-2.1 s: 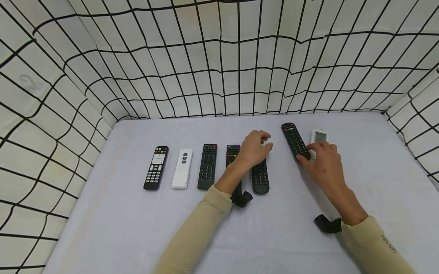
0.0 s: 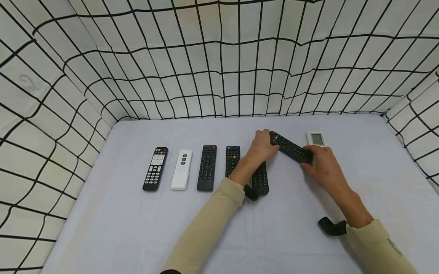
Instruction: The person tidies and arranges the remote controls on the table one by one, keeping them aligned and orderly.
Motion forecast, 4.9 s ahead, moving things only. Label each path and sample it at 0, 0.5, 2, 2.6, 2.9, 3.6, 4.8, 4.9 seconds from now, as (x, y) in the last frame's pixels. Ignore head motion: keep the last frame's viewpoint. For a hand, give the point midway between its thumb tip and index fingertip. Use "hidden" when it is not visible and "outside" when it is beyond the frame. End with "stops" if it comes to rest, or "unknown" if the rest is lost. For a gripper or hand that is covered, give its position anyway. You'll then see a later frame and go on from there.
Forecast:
black remote control with colored buttons: (291, 148) (291, 149) (290, 165) (289, 171) stops
left hand: (264, 139) (265, 137) (277, 147) (277, 153) (277, 154) (277, 154) (279, 144) (279, 143)
right hand: (293, 156) (295, 159) (288, 179) (283, 184) (283, 185) (283, 180) (312, 162) (313, 162)

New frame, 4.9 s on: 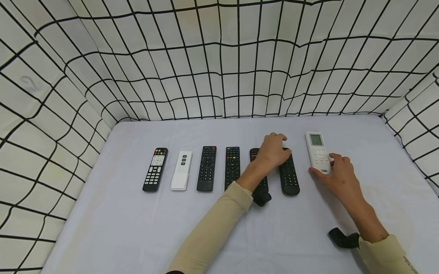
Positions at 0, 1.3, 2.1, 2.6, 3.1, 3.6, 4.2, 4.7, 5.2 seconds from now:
white remote control with display screen: (318, 154) (313, 154) (314, 155) (317, 153) (317, 155) (319, 159) (319, 165) (319, 169) (318, 171)
left hand: (279, 144) (279, 144) (283, 140) (287, 136) (294, 136) (298, 138) (300, 145) (299, 150) (298, 155)
right hand: (312, 163) (315, 163) (314, 167) (318, 164) (312, 170) (314, 177) (312, 184) (313, 187) (313, 188)

